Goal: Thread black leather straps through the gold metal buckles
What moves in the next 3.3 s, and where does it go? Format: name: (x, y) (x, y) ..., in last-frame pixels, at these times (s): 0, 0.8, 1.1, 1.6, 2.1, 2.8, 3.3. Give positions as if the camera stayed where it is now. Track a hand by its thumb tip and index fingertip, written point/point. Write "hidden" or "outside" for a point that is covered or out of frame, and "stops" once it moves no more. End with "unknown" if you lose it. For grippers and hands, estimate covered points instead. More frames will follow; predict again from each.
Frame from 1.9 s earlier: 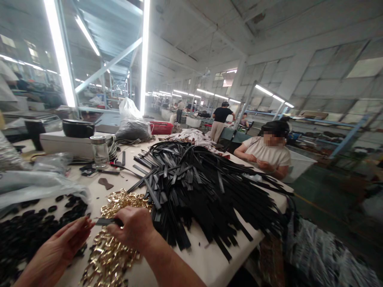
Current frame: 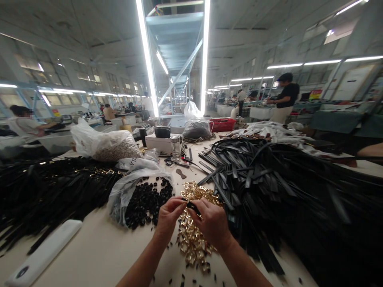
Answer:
left hand: (188, 205)/(186, 205) (183, 206)/(178, 202) (187, 206)/(183, 205) (182, 201)/(180, 201) (181, 200)/(180, 201) (181, 201)/(181, 204) (187, 204)/(183, 194)
right hand: (192, 207)/(193, 207) (191, 217)/(197, 214) (190, 216)/(194, 214) (193, 209)/(196, 211) (194, 210)/(197, 211) (197, 212)/(194, 216) (194, 211)/(189, 211)

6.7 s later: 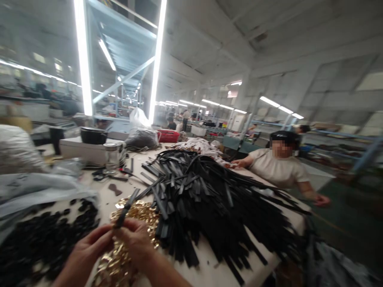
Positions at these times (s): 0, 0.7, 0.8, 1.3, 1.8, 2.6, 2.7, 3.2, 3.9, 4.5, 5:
black leather strap: (124, 213) (130, 198) (130, 202) (123, 202) (123, 204) (114, 210) (114, 213) (121, 211) (116, 212) (113, 214) (113, 218)
small black keeper loop: hidden hidden hidden hidden hidden (103, 223) (108, 226) (115, 232) (110, 228) hidden hidden
left hand: (121, 233)/(120, 228) (102, 219)/(103, 224) (85, 215)/(88, 217) (83, 221)/(84, 222) (78, 232)/(87, 227) (107, 226)/(104, 230) (111, 226)/(108, 231) (114, 239)/(116, 238) (112, 227)/(114, 223) (111, 231)/(112, 225) (115, 235)/(112, 229)
right hand: (115, 231)/(112, 226) (125, 219)/(121, 225) (126, 218)/(122, 226) (124, 220)/(124, 229) (123, 221)/(123, 230) (115, 231)/(114, 240) (115, 231)/(114, 239) (119, 226)/(118, 235) (117, 229)/(114, 236) (118, 235)/(117, 239) (120, 236)/(122, 238)

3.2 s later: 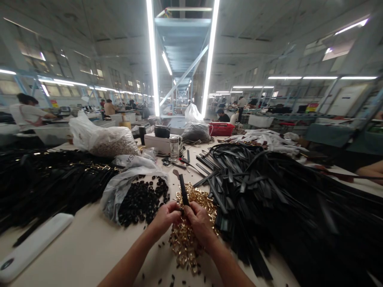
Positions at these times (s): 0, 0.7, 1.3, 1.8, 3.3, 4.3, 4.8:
black leather strap: (184, 194) (181, 193) (179, 194) (179, 198) (177, 195) (179, 205) (171, 196)
left hand: (181, 215)/(182, 214) (179, 205)/(180, 202) (179, 207)/(179, 203) (183, 212)/(179, 206) (184, 213)/(184, 210) (176, 200)/(177, 200) (182, 200)/(183, 201)
right hand: (184, 206)/(183, 213) (183, 207)/(180, 212) (183, 213)/(183, 216) (185, 214)/(186, 216) (182, 216)/(179, 217) (187, 210)/(186, 216) (183, 207)/(182, 210)

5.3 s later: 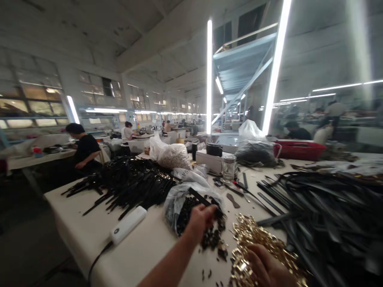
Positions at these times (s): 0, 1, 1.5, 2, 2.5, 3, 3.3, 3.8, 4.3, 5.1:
black leather strap: hidden hidden hidden hidden hidden (259, 245) (256, 256) (258, 260) (258, 265) (262, 265)
left hand: (215, 204)/(209, 211) (246, 257)/(241, 240) (252, 262)/(243, 243) (247, 254)/(242, 240) (246, 253)/(245, 241) (241, 243)/(236, 228) (239, 240)/(237, 239) (241, 243)/(238, 244) (252, 255)/(251, 264) (247, 249)/(252, 264)
right hand: (247, 250)/(243, 248) (265, 248)/(259, 243) unknown

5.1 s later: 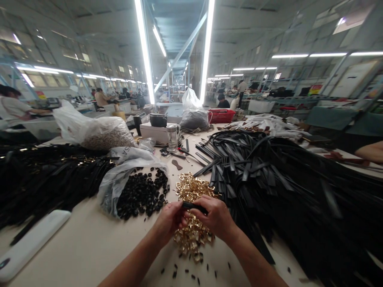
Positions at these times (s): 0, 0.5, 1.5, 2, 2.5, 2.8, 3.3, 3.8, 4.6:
black leather strap: (194, 206) (195, 209) (192, 205) (191, 207) (201, 202) (201, 201) (197, 202) (194, 205) (190, 205)
small black keeper loop: hidden hidden hidden hidden hidden hidden (169, 192) (186, 202) hidden
left hand: (183, 201)/(187, 209) (192, 212)/(194, 206) (183, 201)/(184, 212) (185, 203)/(186, 212) (161, 192)/(160, 194) (161, 199)/(162, 198) (172, 198)/(168, 199) (186, 201)/(184, 205) (188, 206)/(187, 204)
right hand: (192, 209)/(192, 207) (194, 211)/(197, 214) (198, 207)/(199, 210) (193, 209)/(192, 209) (199, 202)/(200, 207) (199, 201)/(200, 204) (197, 203)/(197, 205) (194, 205)/(195, 208) (194, 208)/(199, 214)

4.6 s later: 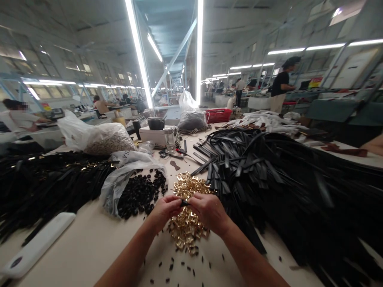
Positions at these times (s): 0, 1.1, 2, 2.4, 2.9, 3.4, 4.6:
black leather strap: (186, 203) (191, 206) (196, 197) (195, 196) (195, 198) (191, 198) (191, 199)
gold metal buckle: hidden hidden hidden hidden (168, 198) (178, 194) (183, 201)
left hand: (184, 203)/(184, 202) (185, 203)/(183, 210) (168, 210)/(167, 207) (165, 212)/(164, 209) (169, 197)/(169, 201) (178, 197)/(177, 193) (185, 205)/(179, 207)
right hand: (189, 205)/(194, 210) (190, 209)/(192, 209) (197, 200)/(198, 202) (197, 201)/(197, 204) (196, 199)/(196, 202) (194, 201)/(191, 201) (195, 202)/(193, 204)

